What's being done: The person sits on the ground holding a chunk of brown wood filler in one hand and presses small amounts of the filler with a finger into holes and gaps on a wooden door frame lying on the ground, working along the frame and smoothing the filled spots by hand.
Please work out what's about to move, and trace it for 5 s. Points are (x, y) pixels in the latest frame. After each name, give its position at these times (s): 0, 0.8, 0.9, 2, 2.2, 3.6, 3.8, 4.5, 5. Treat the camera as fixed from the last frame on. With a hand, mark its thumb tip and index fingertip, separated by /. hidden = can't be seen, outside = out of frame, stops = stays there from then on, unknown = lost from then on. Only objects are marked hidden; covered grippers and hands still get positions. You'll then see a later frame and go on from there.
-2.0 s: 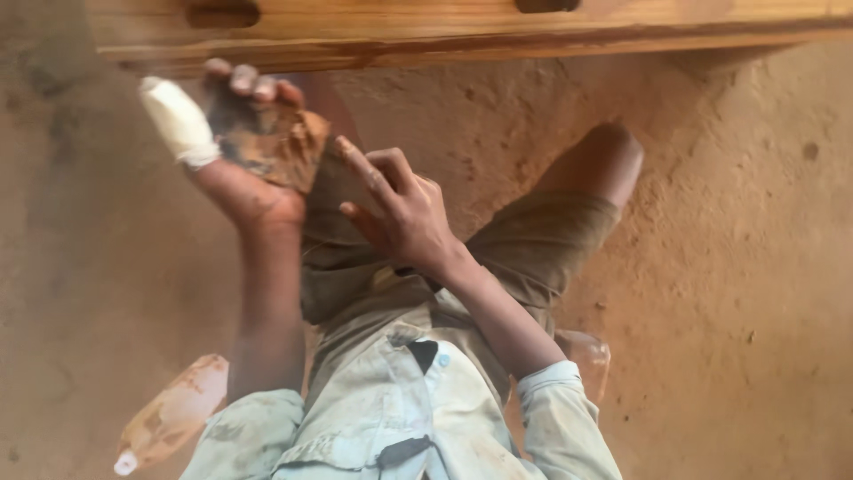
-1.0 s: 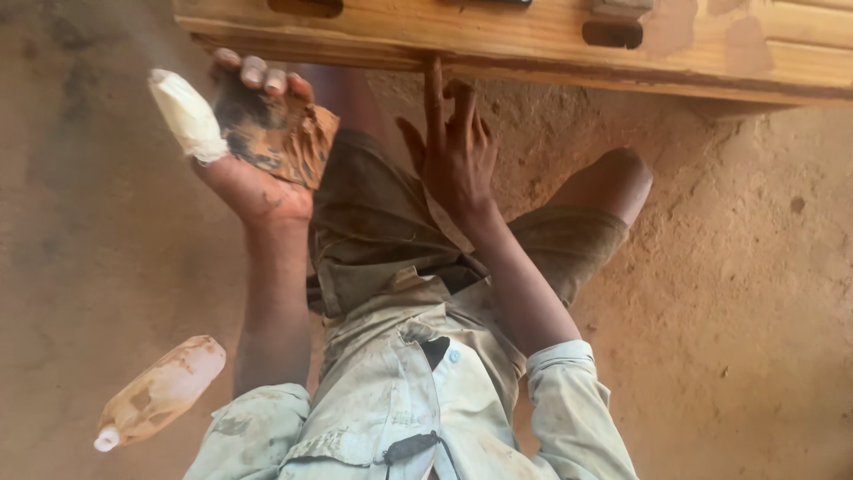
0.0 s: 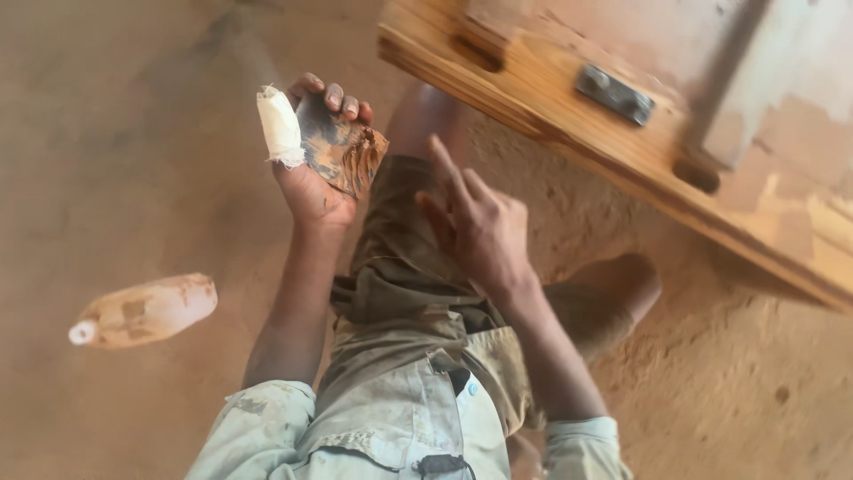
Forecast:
flat metal plate with brown wood filler: (339, 147) (268, 163) (262, 162) (314, 152) (316, 158) (294, 158) (299, 159) (315, 162) (318, 164)
left hand: (273, 105)/(315, 93) (186, 137)/(232, 115) (181, 139)/(229, 118) (227, 115)/(287, 102) (229, 120)/(290, 109) (205, 129)/(265, 111) (205, 127)/(266, 107) (222, 126)/(286, 105) (233, 125)/(294, 109)
right hand: (417, 198)/(433, 142) (412, 117)/(409, 43) (401, 115)/(397, 41) (430, 157)/(431, 98) (455, 138)/(461, 81) (443, 130)/(454, 75) (425, 127)/(433, 67) (456, 147)/(470, 95) (517, 178)/(533, 134)

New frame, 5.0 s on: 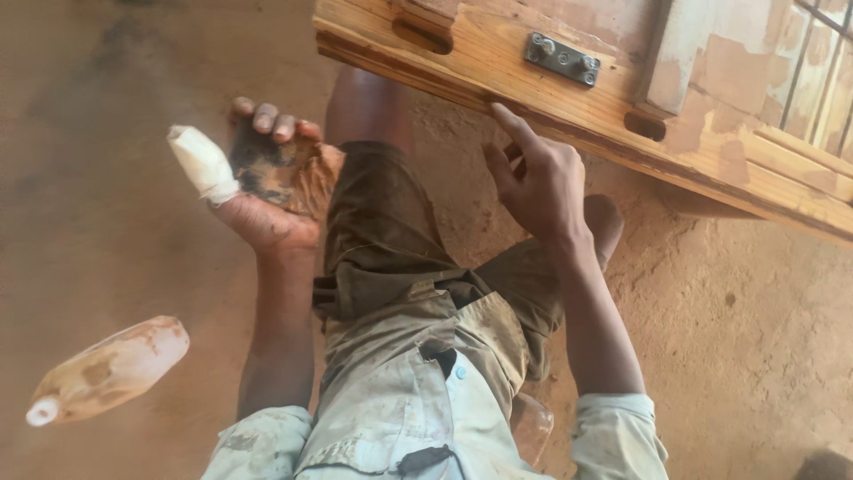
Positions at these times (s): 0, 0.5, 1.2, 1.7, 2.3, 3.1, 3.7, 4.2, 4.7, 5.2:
flat metal plate with brown wood filler: (284, 168) (341, 157) (333, 159) (325, 159) (346, 151) (305, 160) (304, 152) (329, 141) (328, 135) (327, 130)
left hand: (184, 143)/(247, 115) (252, 118)/(308, 96) (238, 123)/(300, 99) (228, 121)/(292, 97) (254, 111)/(312, 87) (203, 130)/(267, 103) (197, 122)/(253, 94) (214, 108)/(279, 89) (234, 99)/(283, 96) (211, 97)/(278, 68)
right hand: (481, 147)/(489, 103) (393, 228)/(378, 174) (486, 156)/(479, 102) (472, 144)/(470, 95) (445, 191)/(437, 130) (454, 134)/(450, 83) (419, 212)/(395, 151) (398, 219)/(379, 159) (406, 201)/(368, 156) (439, 169)/(373, 148)

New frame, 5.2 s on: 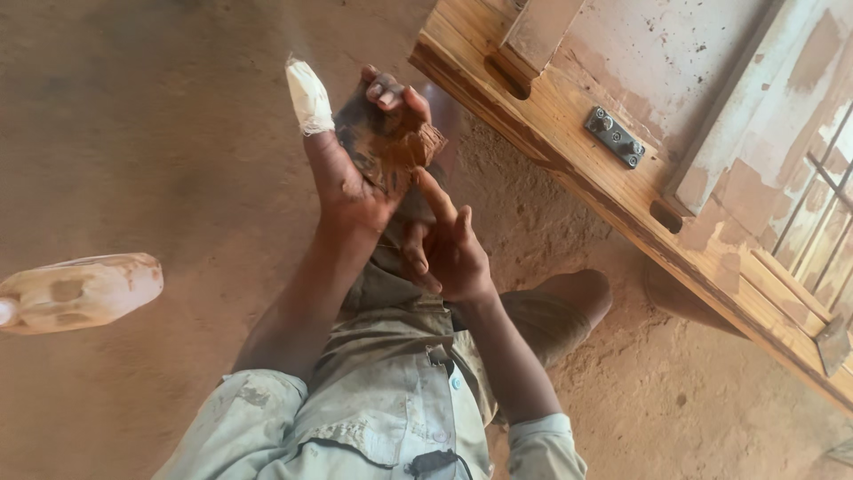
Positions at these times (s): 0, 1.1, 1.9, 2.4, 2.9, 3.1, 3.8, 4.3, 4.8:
flat metal plate with brown wood filler: (388, 143) (360, 147) (308, 147) (287, 163) (59, 15) (121, 20) (194, 123) (216, 124) (223, 127)
left hand: (297, 81)/(366, 77) (280, 90)/(326, 77) (214, 108)/(267, 84) (162, 127)/(243, 116) outside outside (153, 67)/(201, 91) (173, 51)/(218, 83) (181, 61)/(227, 88)
right hand: (475, 208)/(418, 170) (438, 207)/(414, 187) (447, 146)/(447, 75) (451, 217)/(482, 175) (435, 166)/(486, 142) (382, 124)/(449, 126) (386, 116)/(463, 162) (354, 110)/(429, 130) (379, 139)/(432, 128)

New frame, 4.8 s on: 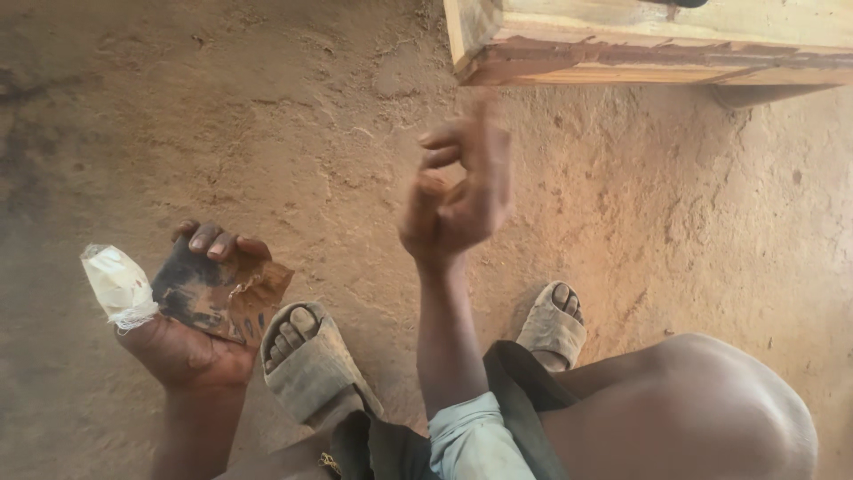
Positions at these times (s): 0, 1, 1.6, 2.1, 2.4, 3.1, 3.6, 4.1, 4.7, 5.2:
flat metal plate with brown wood filler: (220, 291) (218, 251) (107, 226) (163, 240) (155, 248) (175, 262) (179, 265) (173, 267) (164, 265) (175, 273)
left hand: (101, 262)/(182, 245) (68, 220)/(172, 206) outside/(50, 172) (17, 239)/(96, 194) outside/(92, 212) (18, 285)/(110, 226) (22, 296)/(114, 232) (3, 311)/(94, 236) (1, 316)/(94, 235) (9, 301)/(112, 237)
right hand: (437, 168)/(498, 98) (361, 205)/(343, 163) (394, 190)/(345, 133) (575, 130)/(514, 40) (559, 128)/(492, 48) (667, 86)/outside (553, 87)/(498, 19) (538, 99)/(495, 31) (525, 116)/(514, 23) (515, 123)/outside

